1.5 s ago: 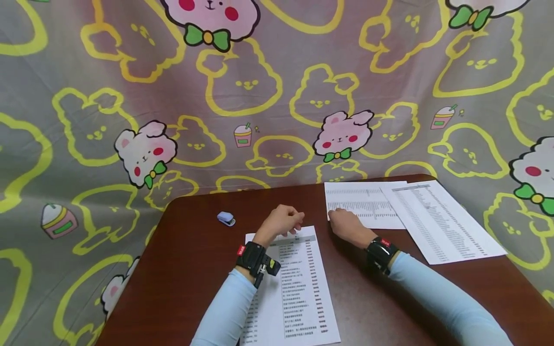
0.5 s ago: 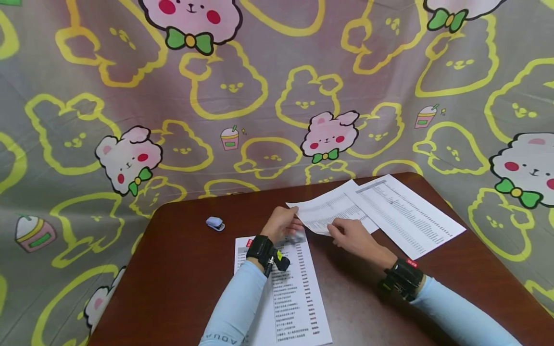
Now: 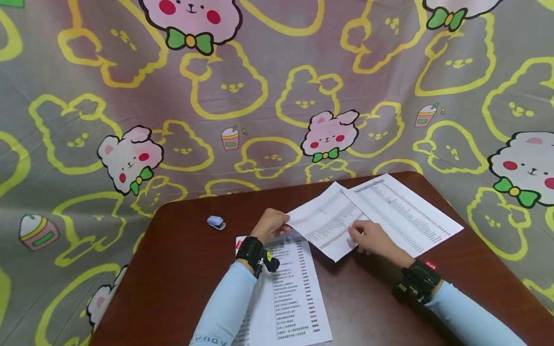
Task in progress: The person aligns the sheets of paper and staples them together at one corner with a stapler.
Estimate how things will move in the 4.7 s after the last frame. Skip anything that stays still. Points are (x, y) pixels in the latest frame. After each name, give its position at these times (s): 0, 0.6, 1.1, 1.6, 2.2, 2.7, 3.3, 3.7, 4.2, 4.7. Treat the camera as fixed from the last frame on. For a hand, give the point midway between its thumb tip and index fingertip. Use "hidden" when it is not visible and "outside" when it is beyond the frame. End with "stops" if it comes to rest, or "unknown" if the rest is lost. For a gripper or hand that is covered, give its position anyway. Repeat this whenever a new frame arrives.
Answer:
printed paper sheet: (329, 220) (320, 212) (314, 220) (311, 215) (301, 216) (299, 219) (292, 224) (284, 229) (278, 240) (272, 253)
left hand: (277, 217) (262, 215) (259, 230) (255, 233) (255, 216) (251, 218) (241, 224) (234, 231) (226, 242) (221, 253)
right hand: (336, 232) (340, 222) (339, 215) (334, 208) (325, 206) (322, 202) (312, 202) (305, 206) (299, 214) (295, 226)

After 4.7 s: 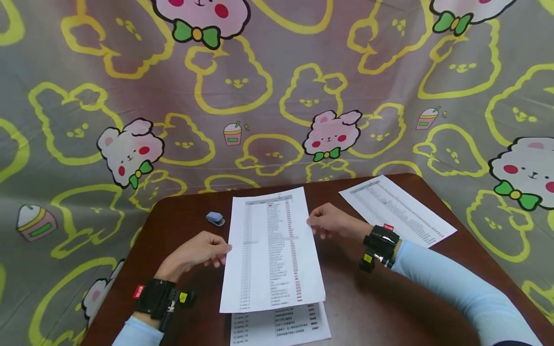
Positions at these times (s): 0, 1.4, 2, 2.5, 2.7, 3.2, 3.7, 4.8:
printed paper sheet: (272, 251) (278, 277) (280, 277) (279, 279) (281, 279) (282, 281) (266, 282) (266, 282)
left hand: (221, 249) (224, 275) (227, 278) (226, 281) (226, 282) (227, 283) (228, 265) (276, 229)
right hand: (295, 224) (296, 249) (296, 251) (296, 253) (296, 254) (298, 254) (300, 241) (326, 213)

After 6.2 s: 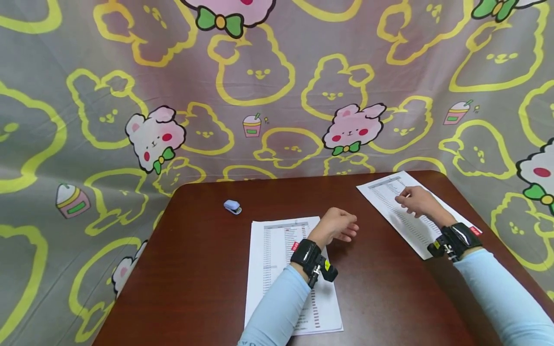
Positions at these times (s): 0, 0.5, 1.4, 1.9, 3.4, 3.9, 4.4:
left hand: (341, 218) (354, 222) (369, 234) (377, 231) (383, 231) (377, 229) (374, 231)
right hand: (381, 200) (393, 201) (422, 210) (424, 206) (427, 209) (422, 209) (420, 206)

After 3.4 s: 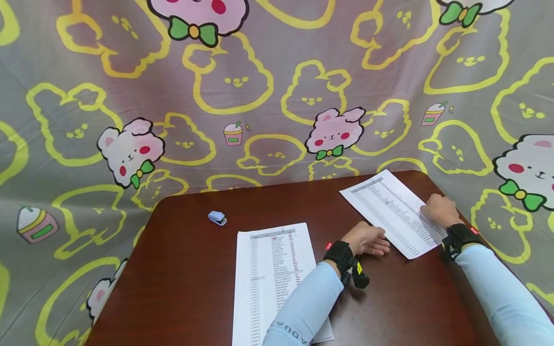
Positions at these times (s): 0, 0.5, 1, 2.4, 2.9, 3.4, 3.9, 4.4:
printed paper sheet: (397, 211) (395, 213) (391, 216) (381, 208) (375, 207) (356, 206) (341, 202) (328, 203)
left hand: (370, 234) (364, 233) (361, 235) (336, 225) (327, 224) (307, 223) (292, 221) (277, 221)
right hand: (410, 209) (406, 209) (404, 207) (394, 199) (388, 200) (373, 199) (361, 199) (347, 201)

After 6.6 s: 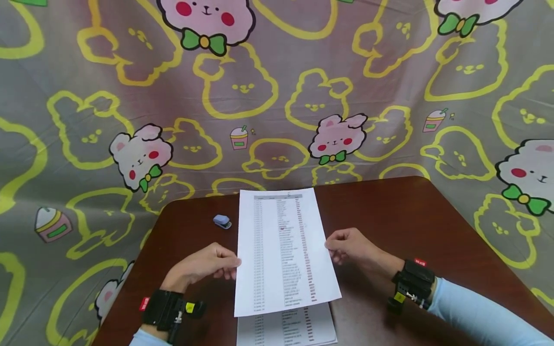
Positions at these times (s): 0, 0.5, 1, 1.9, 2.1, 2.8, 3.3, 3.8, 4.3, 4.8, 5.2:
printed paper sheet: (284, 250) (280, 263) (279, 271) (282, 286) stops
left hand: (231, 263) (226, 278) (225, 284) (229, 296) (230, 296) (229, 297) (226, 276) (223, 253) (229, 239) (230, 235) (228, 232)
right hand: (311, 243) (307, 254) (305, 262) (306, 274) (306, 275) (308, 279) (309, 269) (309, 243) (305, 234) (301, 227) (301, 228)

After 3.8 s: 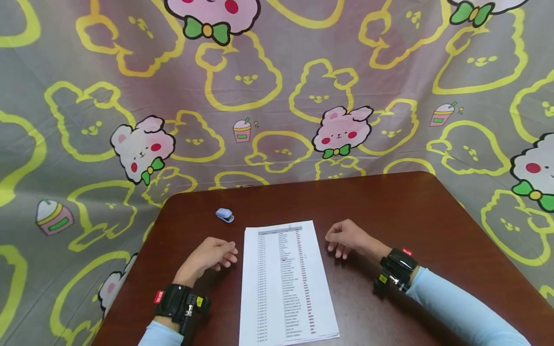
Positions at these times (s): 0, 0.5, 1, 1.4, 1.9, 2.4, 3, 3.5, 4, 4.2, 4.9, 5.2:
printed paper sheet: (286, 282) (286, 282) (286, 282) (286, 282) (286, 282) (287, 283) (289, 284) (286, 278) (288, 257) (288, 242) (306, 198) (307, 202)
printed paper sheet: hidden hidden hidden hidden hidden hidden (289, 284) (286, 278) (288, 257) (288, 242) (305, 198) (307, 202)
left hand: (225, 246) (231, 232) (232, 228) (231, 226) (234, 229) (236, 233) (239, 234) (235, 226) (235, 207) (235, 196) (247, 175) (249, 179)
right hand: (312, 237) (308, 228) (304, 222) (304, 223) (305, 226) (304, 227) (303, 227) (298, 223) (304, 203) (309, 190) (335, 168) (336, 174)

